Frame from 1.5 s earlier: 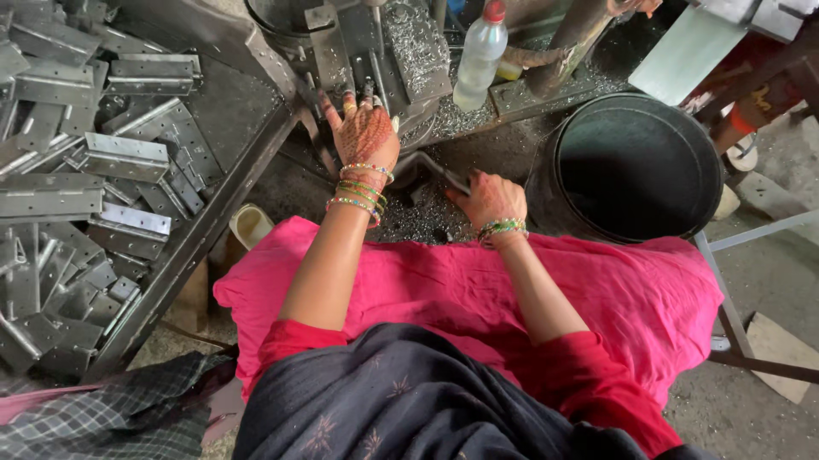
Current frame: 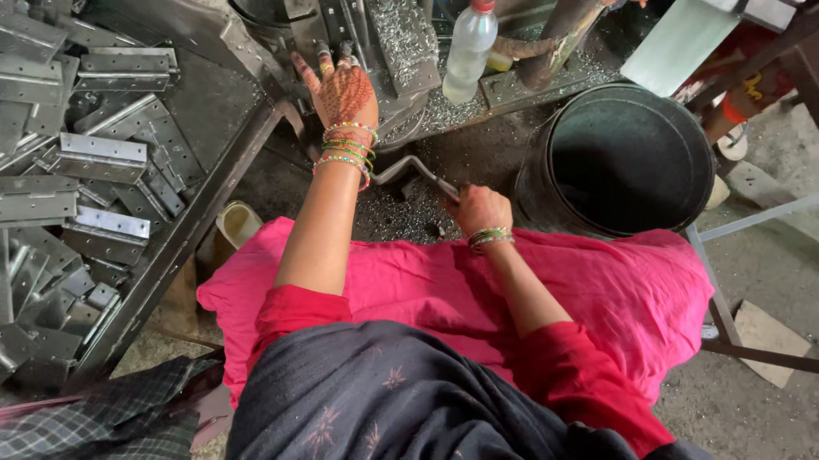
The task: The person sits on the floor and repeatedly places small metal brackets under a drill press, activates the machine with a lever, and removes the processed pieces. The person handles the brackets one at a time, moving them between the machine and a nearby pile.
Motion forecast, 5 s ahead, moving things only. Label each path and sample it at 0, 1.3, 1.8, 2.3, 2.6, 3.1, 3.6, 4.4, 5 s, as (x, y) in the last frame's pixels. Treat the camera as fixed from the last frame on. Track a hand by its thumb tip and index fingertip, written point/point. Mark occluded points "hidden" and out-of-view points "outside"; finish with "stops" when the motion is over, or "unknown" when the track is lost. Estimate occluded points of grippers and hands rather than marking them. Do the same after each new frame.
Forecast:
bent metal lever handle: (412, 161) (414, 158) (412, 152) (426, 155) (429, 155) (423, 151) (420, 152) stops
steel hinge bracket: (348, 38) (311, 32) hidden hidden hidden hidden hidden hidden hidden
steel hinge bracket: (102, 156) (102, 156) (102, 156) (173, 142) (208, 135) (318, 82) (391, 74) (358, 55) (360, 46)
left hand: (357, 80)/(351, 68) (335, 58)/(329, 52) (153, 134)/(91, 141) (143, 179)/(123, 183) (164, 169)/(138, 173) (235, 124)/(223, 106) (393, 115)/(373, 102) (377, 87)/(358, 80) (366, 91)/(359, 88)
right hand: (442, 203)/(464, 200) (448, 208)/(469, 202) (447, 196)/(470, 188) (462, 195)/(479, 190) (462, 195)/(479, 192) (456, 193)/(474, 192) (448, 195)/(470, 186) (447, 194)/(472, 188) (448, 200)/(473, 200)

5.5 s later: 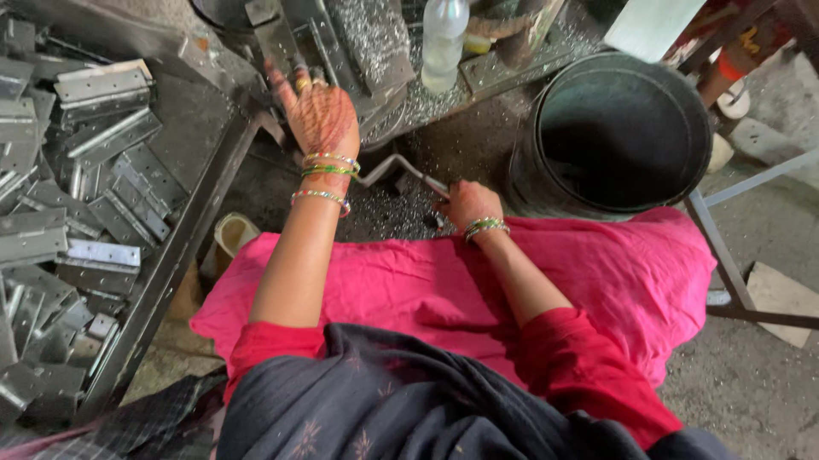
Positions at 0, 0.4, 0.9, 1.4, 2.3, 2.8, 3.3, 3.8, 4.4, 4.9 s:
steel hinge bracket: (315, 54) (329, 53) (320, 37) (333, 67) (339, 87) (330, 83) (323, 62) (314, 56) (314, 36) (308, 42)
left hand: (340, 99)/(329, 96) (336, 93)/(332, 79) (314, 62)/(308, 60) (349, 101)/(330, 83) (362, 112)/(339, 95) (358, 111)/(335, 104) (353, 95)/(332, 87) (342, 99)/(327, 88) (330, 84)/(326, 82) (320, 65)/(314, 66)
right hand: (434, 205)/(460, 203) (431, 200)/(459, 195) (431, 200)/(457, 195) (435, 209)/(456, 188) (436, 200)/(455, 186) (437, 210)/(460, 210) (440, 200)/(461, 198) (434, 207)/(458, 201) (437, 208)/(462, 205) (433, 202)/(456, 199)

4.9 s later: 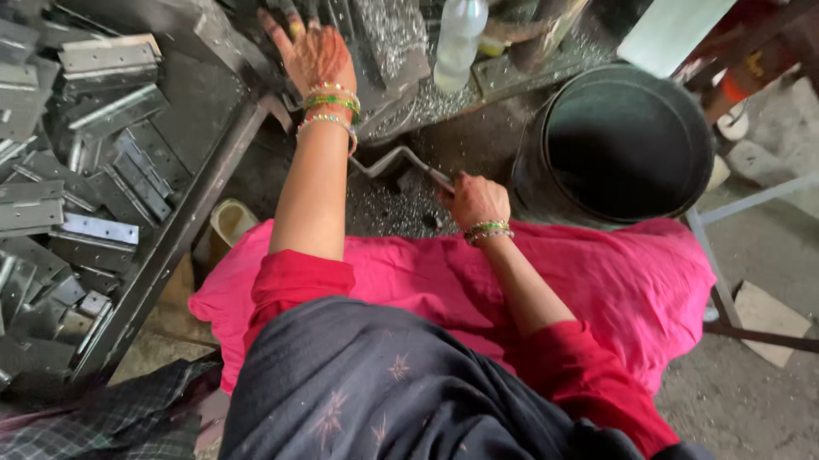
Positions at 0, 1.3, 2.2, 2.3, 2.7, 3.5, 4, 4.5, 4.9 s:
steel hinge bracket: (320, 13) (327, 10) outside outside hidden hidden hidden hidden hidden
steel hinge bracket: (131, 187) (131, 187) (131, 187) (131, 187) (127, 179) (119, 165) (137, 152) (127, 152) (113, 146)
left hand: (332, 39)/(324, 40) (331, 51)/(323, 44) (333, 34)/(325, 31) (329, 37)/(323, 29) (172, 154)/(133, 157) (156, 170)/(140, 169) (176, 157)/(148, 167) (152, 158)/(121, 158) (155, 153)/(117, 138)

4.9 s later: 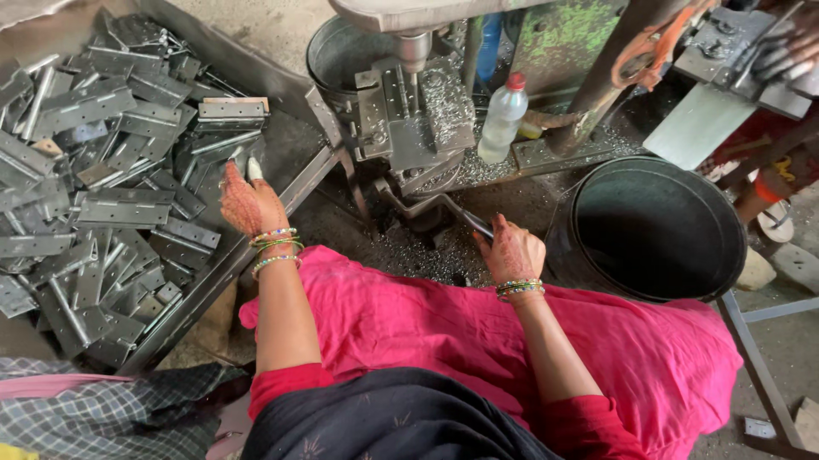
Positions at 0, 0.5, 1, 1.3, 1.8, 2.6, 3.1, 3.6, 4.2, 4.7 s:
steel hinge bracket: (238, 166) (394, 146) (402, 134) (400, 132) (402, 130) (407, 108) (403, 109) (405, 103) (392, 89) (398, 90)
left hand: (257, 179)/(235, 165) (384, 179)/(391, 156) (415, 166)/(401, 151) (416, 162)/(403, 154) (419, 159)/(405, 149) (420, 140)/(406, 133) (412, 144)/(402, 131) (408, 122)/(401, 118) (394, 112)/(391, 111) (396, 116)/(392, 116)
right hand: (475, 235)/(496, 226) (475, 234)/(496, 227) (472, 238)/(495, 227) (474, 240)/(495, 229) (475, 236)/(500, 238) (475, 245)/(498, 251) (473, 252)/(495, 256) (472, 251)/(494, 255) (470, 247)/(491, 250) (468, 248)/(488, 246)

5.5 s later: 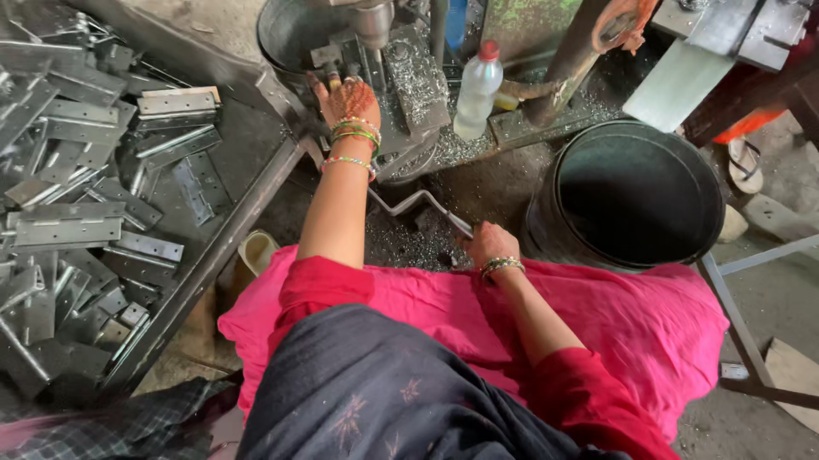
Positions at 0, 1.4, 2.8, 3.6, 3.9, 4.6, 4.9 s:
steel hinge bracket: (360, 64) (363, 134) (365, 101) (357, 71) (349, 68) (367, 93) (348, 70)
left hand: (359, 95)/(355, 90) (387, 168)/(365, 148) (377, 136)/(367, 128) (359, 89)/(353, 91) (357, 95)/(350, 99) (367, 114)/(362, 116) (346, 99)/(344, 103)
right hand: (455, 242)/(475, 241) (453, 233)/(472, 221) (452, 242)/(476, 239) (453, 232)/(475, 232) (449, 233)/(475, 222) (454, 231)/(478, 226) (451, 234)/(475, 241)

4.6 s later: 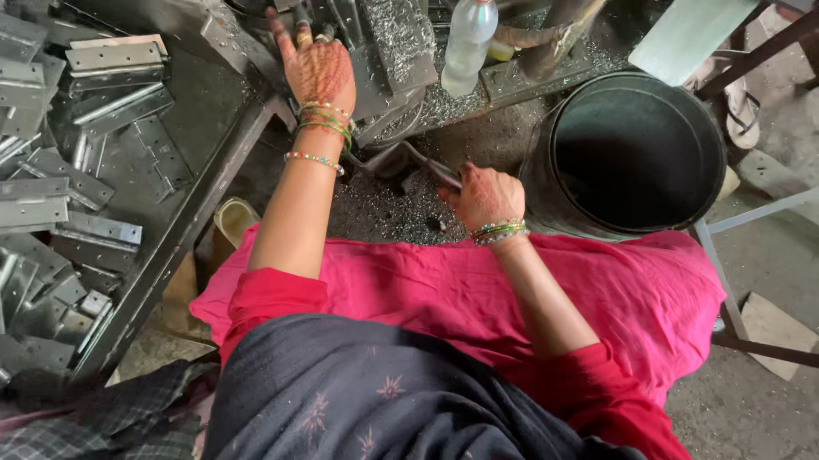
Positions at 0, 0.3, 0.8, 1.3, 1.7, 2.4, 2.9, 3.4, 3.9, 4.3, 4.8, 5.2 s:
steel hinge bracket: (335, 26) outside (314, 10) outside outside hidden hidden hidden hidden hidden hidden hidden
steel hinge bracket: (161, 156) (161, 156) (161, 156) (161, 156) (161, 156) (161, 156) (113, 150) (171, 128) (166, 125) (119, 143) (196, 105) (350, 77)
left hand: (337, 54)/(331, 56) (310, 34)/(308, 40) (316, 41)/(313, 45) (314, 23)/(310, 33) (313, 26)/(310, 35) (269, 70)/(258, 67) (180, 134)/(132, 139) (188, 139)/(160, 129) (174, 149)/(132, 133) (138, 147)/(111, 144) (217, 146)/(197, 118) (374, 128)/(383, 98)
right hand: (443, 195)/(470, 187) (440, 197)/(466, 204) (434, 188)/(459, 182) (440, 194)/(465, 201) (440, 195)/(464, 197) (438, 198)/(461, 190) (444, 196)/(464, 182) (441, 197)/(463, 184) (444, 194)/(467, 183) (444, 196)/(466, 188) stops

